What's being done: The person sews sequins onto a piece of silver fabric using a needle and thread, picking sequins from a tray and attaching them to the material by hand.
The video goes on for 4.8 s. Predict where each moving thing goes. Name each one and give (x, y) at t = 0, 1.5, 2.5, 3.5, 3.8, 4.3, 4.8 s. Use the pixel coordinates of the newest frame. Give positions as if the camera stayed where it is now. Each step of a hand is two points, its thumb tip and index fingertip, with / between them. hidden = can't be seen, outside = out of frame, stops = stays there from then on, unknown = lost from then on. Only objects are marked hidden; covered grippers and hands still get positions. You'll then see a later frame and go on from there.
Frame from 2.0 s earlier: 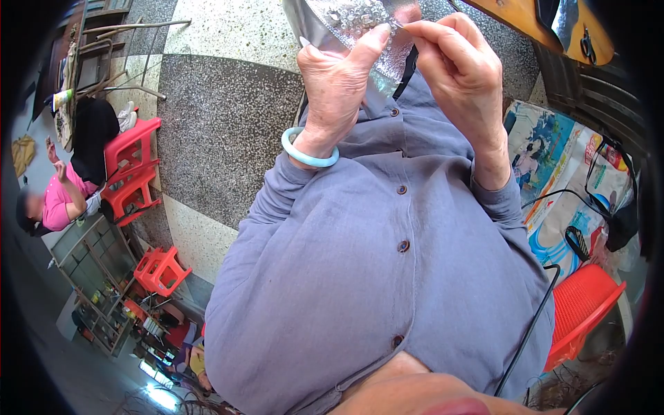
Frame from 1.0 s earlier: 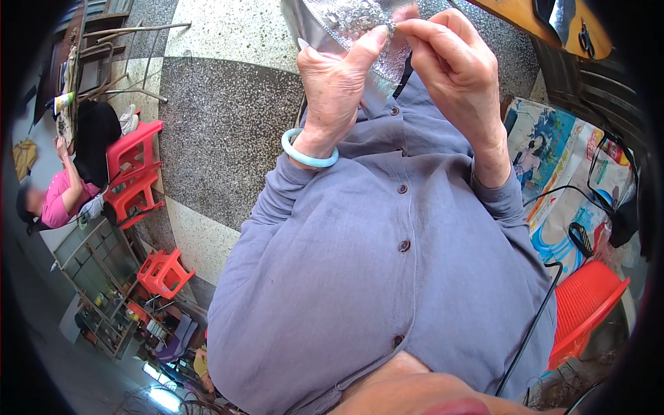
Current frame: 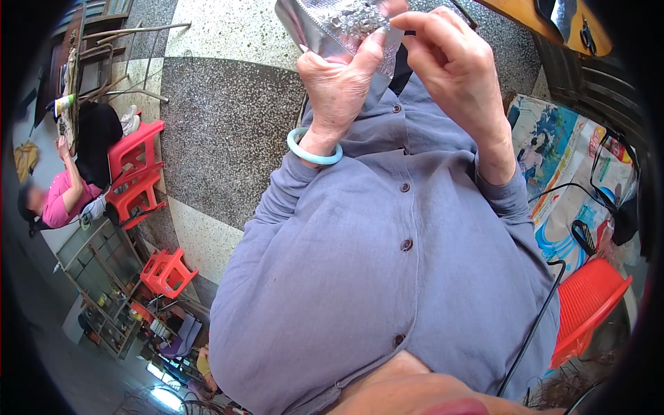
silver sequined fabric piece: (344, 27) (399, 67) (270, 83) (358, 54) (361, 56) (365, 60) (367, 60)
sewing needle with thread: (389, 24) (436, 93) (554, 80) hidden hidden hidden hidden
left hand: (381, 39)/(376, 32) (407, 82)/(413, 44) (271, 84)/(275, 65) (358, 55)/(367, 35) (367, 55)/(365, 25) (379, 57)/(373, 28) (380, 64)/(385, 48)
right hand: (412, 36)/(405, 22) (420, 63)/(404, 49) (560, 77)/(560, 74) (401, 53)/(393, 40) (407, 55)/(397, 43) (410, 58)/(399, 45) (413, 61)/(401, 48)

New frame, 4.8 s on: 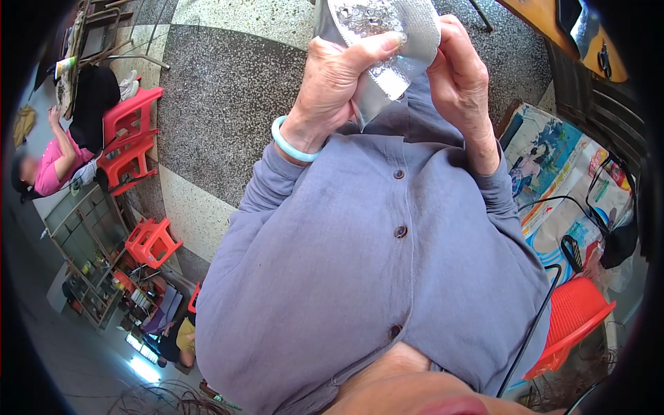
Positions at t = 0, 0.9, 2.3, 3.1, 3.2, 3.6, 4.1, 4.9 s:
silver sequined fabric piece: (378, 36) (373, 37) (384, 42) (383, 40) (385, 41) (382, 15) (361, 2) (385, 6)
sewing needle with thread: hidden hidden hidden hidden hidden (426, 16) outside hidden
left hand: (390, 41)/(398, 27) (393, 40)/(398, 33) (401, 47)/(407, 34) (402, 46)/(408, 34) (405, 47)/(409, 35) (409, 36)/(406, 24) (386, 11)/(377, 0) (403, 10)/(396, 11)
right hand: (425, 46)/(414, 30) (427, 47)/(418, 30) (432, 51)/(422, 38) (424, 46)/(431, 28) (424, 38)/(430, 20) (445, 28)/(446, 12) (468, 34)/(468, 10) unknown

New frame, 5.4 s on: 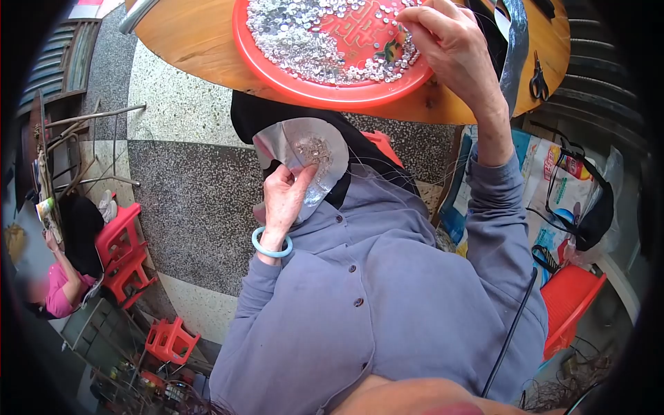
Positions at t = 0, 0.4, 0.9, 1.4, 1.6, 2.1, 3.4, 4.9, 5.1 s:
sewing needle with thread: (394, 20) (391, 22) (361, 28) (334, 35) (332, 35) (329, 35) (339, 37) (341, 46) (335, 44)
left hand: (313, 168)/(308, 170) (314, 169)/(307, 169) (308, 173)/(295, 178) stops
right hand: (409, 26)/(412, 20) (405, 28)/(407, 23) (390, 33)/(386, 26) (353, 35)/(356, 33) (352, 35)/(353, 34) (349, 34)/(352, 34) (359, 34)/(356, 34) (359, 47)/(360, 43) (355, 44)/(355, 41)

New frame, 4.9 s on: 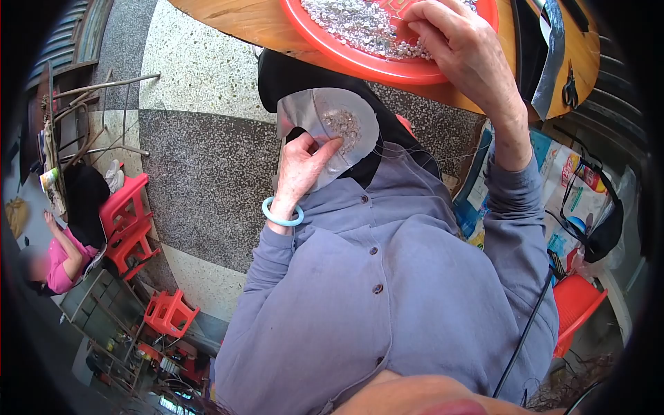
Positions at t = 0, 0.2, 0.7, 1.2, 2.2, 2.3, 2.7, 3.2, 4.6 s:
silver sequined fabric piece: (331, 130) (330, 130) (337, 158) (337, 158) (357, 151) (357, 148) (339, 143) (334, 167) (340, 221)
sewing needle with thread: (400, 19) (397, 14) (452, 168) (401, 211) (579, 393) hidden hidden hidden (376, 228)
left hand: (338, 143)/(325, 150) (337, 145)/(324, 150) (293, 147)/(290, 140) (382, 216)/(389, 195) (358, 157)/(357, 153) (361, 159)/(359, 155) (349, 148)/(315, 145) (341, 173)/(339, 158) (347, 231)/(348, 219)
right hand: (419, 22)/(420, 19) (418, 18)/(418, 15) (459, 177)/(454, 162) (409, 203)/(413, 202) unknown

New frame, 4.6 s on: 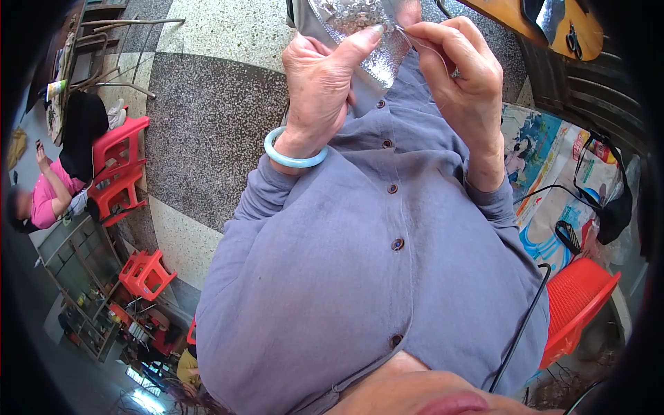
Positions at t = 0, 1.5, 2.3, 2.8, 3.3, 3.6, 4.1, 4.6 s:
silver sequined fabric piece: (360, 31) (354, 23) (379, 47) (387, 63) (301, 53) (245, 70) (312, 42) (331, 41)
sewing needle with thread: (400, 30) (391, 35) (432, 74) (439, 92) (520, 63) (538, 107) (483, 44) (456, 37)
left hand: (368, 35)/(370, 23) (381, 42)/(372, 22) (396, 60)/(393, 45) (404, 78)/(409, 58) (310, 54)/(315, 40) (260, 66)/(260, 54) (317, 46)/(324, 30) (343, 40)/(347, 28)
right hand: (421, 42)/(409, 27) (397, 31)/(399, 22) (419, 46)/(399, 37) (431, 37)/(424, 30) (538, 70)/(542, 72) (547, 102)/(545, 103) (485, 45)/(485, 39) (388, 29)/(377, 23)

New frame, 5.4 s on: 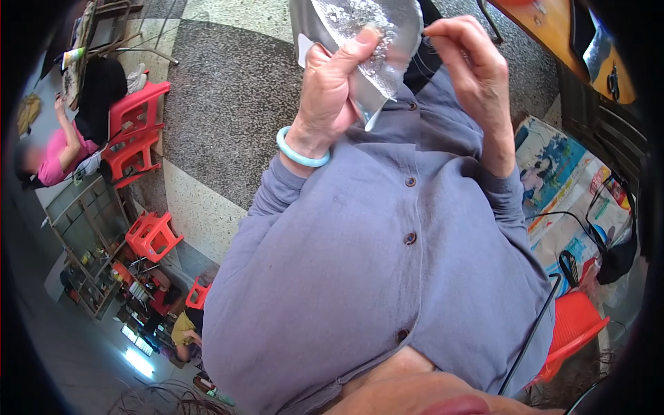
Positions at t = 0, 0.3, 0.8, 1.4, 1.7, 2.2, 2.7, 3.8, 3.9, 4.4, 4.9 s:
silver sequined fabric piece: (363, 37) (326, 64) (354, 39) (358, 27) (356, 26) (344, 29) (335, 35) (337, 35) (337, 37) (342, 34) (339, 31)
sewing needle with thread: (422, 34) (428, 30) (473, 18) (399, 20) (395, 26) (388, 34) (385, 33) (380, 40) (380, 41) (380, 30) (379, 28)
left hand: (356, 27)/(375, 23) (302, 35)/(315, 34) (341, 28)/(354, 17) (387, 38)/(387, 27) (390, 44)/(387, 30) (384, 43)/(378, 55) (369, 43)/(370, 40) (374, 47)/(370, 59) (373, 47)/(369, 54) (372, 47)/(370, 59) (375, 37)/(366, 69)
right hand: (438, 41)/(432, 32) (437, 36)/(434, 27) (479, 31)/(475, 19) (417, 26)/(421, 16) (411, 26)/(415, 21) (397, 38)/(401, 32) (397, 36)/(396, 31) (388, 44)/(392, 41) (387, 44)/(391, 43) (390, 36)/(396, 32) (392, 29)/(399, 27)

